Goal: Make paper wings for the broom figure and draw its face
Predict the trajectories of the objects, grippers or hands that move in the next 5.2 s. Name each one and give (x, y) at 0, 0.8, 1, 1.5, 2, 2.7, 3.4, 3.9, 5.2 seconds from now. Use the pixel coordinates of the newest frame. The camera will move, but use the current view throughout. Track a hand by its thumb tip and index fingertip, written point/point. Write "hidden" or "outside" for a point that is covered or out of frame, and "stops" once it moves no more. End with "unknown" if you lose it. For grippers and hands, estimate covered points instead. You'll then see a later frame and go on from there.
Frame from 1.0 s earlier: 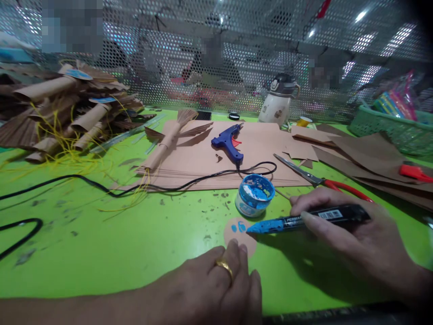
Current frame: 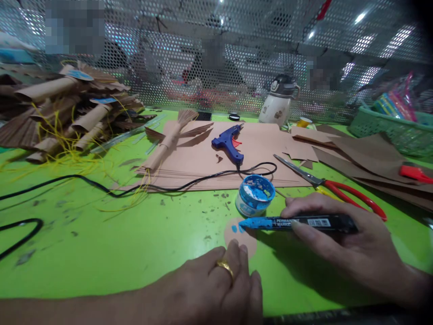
black marker with blue paint-covered tip: (298, 223) (301, 220) (306, 218) (303, 220) (300, 223) (310, 221) (311, 221) (313, 228) (314, 225)
left hand: (236, 300)/(255, 281) (239, 302)/(257, 280) (240, 302)/(257, 280) (241, 309)/(255, 282) (244, 307)/(256, 281) (242, 302)/(255, 282) (244, 301)/(257, 278) (244, 305)/(256, 279) (244, 291)/(253, 277)
right hand: (290, 226)/(287, 219) (291, 222)/(288, 219) (298, 217)/(296, 219) (293, 219)/(293, 221) (290, 223)/(287, 219) (302, 217)/(299, 220) (302, 217)/(300, 222) (300, 224)/(300, 231) (304, 222)/(300, 224)

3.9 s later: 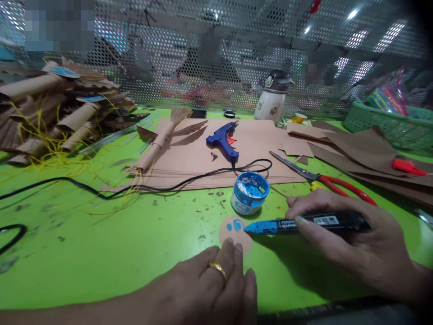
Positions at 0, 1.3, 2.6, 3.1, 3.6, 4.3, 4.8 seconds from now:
black marker with blue paint-covered tip: (306, 224) (308, 221) (281, 169) (288, 174) (338, 169) (291, 214) (292, 215)
left hand: (239, 305)/(251, 278) (239, 290)/(249, 275) (233, 293)/(247, 276) unknown
right hand: (294, 221)/(294, 228) (298, 218)/(294, 220) (269, 170)/(269, 174) (280, 174)/(279, 173) (342, 150)/(336, 159) (280, 212)/(280, 213) (281, 213)/(282, 217)

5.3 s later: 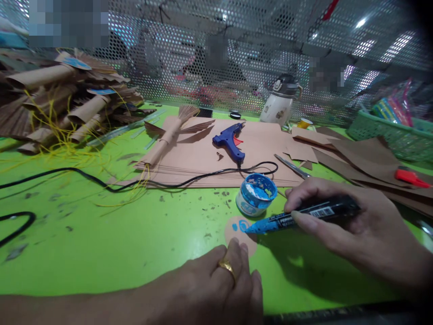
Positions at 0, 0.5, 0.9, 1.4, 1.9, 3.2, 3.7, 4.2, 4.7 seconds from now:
black marker with blue paint-covered tip: (302, 218) (308, 212) (302, 217) (304, 217) (307, 208) (301, 217) (310, 216) (311, 219) (303, 219)
left hand: (241, 294)/(255, 279) (237, 300)/(254, 279) (237, 300)/(255, 279) (240, 301)/(256, 279) (235, 296)/(254, 277) (235, 300)/(255, 279) (238, 303)/(255, 280) (236, 301)/(256, 277) (238, 295)/(251, 278)
right hand: (292, 214)/(293, 219) (294, 209)/(295, 213) (292, 215)/(292, 217) (294, 214)/(293, 217) (298, 205)/(297, 209) (294, 215)/(293, 216) (300, 214)/(301, 219) (298, 216)/(301, 220) (294, 216)/(295, 220)

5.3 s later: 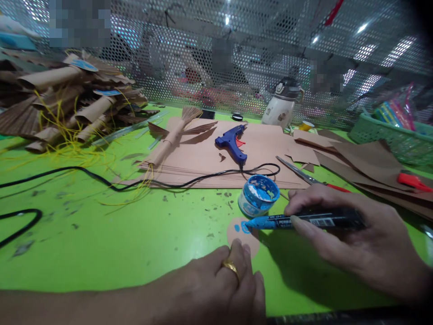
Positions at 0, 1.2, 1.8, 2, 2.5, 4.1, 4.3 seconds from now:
black marker with blue paint-covered tip: (304, 221) (309, 223) (313, 217) (305, 220) (294, 224) (290, 226) (294, 221)
left hand: (238, 287)/(251, 277) (239, 297)/(254, 281) (241, 295)/(256, 281) stops
right hand: (295, 220)/(295, 222) (298, 219)/(300, 226) (302, 215)/(303, 220) (295, 218)/(297, 223) (288, 227)/(285, 219) (285, 228)/(282, 220) (289, 223)/(285, 219)

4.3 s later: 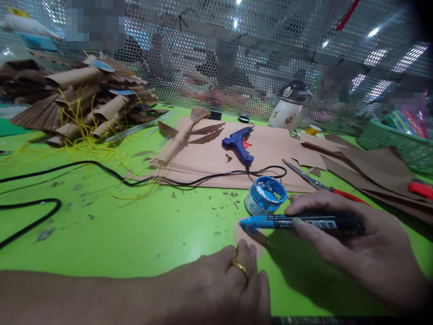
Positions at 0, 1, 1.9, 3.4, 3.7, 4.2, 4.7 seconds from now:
right hand: (297, 224)/(294, 219) (291, 226)/(288, 219) (290, 220)/(286, 216) (292, 217)/(288, 214) (293, 217)/(290, 217) (294, 220)/(290, 217) (301, 216)/(299, 221)

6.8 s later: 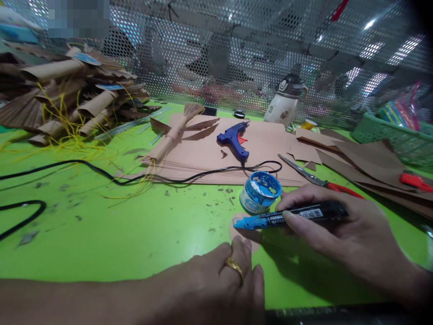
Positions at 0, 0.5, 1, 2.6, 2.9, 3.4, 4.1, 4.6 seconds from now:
black marker with blue paint-covered tip: (292, 217) (301, 216) (368, 176) (316, 205) (290, 209) (286, 210) stops
left hand: (240, 288)/(256, 272) (238, 285)/(251, 269) (239, 309)/(257, 276) (240, 299)/(254, 277) (239, 295)/(256, 271) (239, 297)/(254, 276) (241, 293)/(253, 269) (242, 300)/(254, 272)
right hand: (286, 216)/(282, 214) (296, 211)/(294, 217) (366, 158)/(362, 155) (321, 194)/(311, 194) (292, 205)/(291, 205) (290, 209)/(286, 207) stops

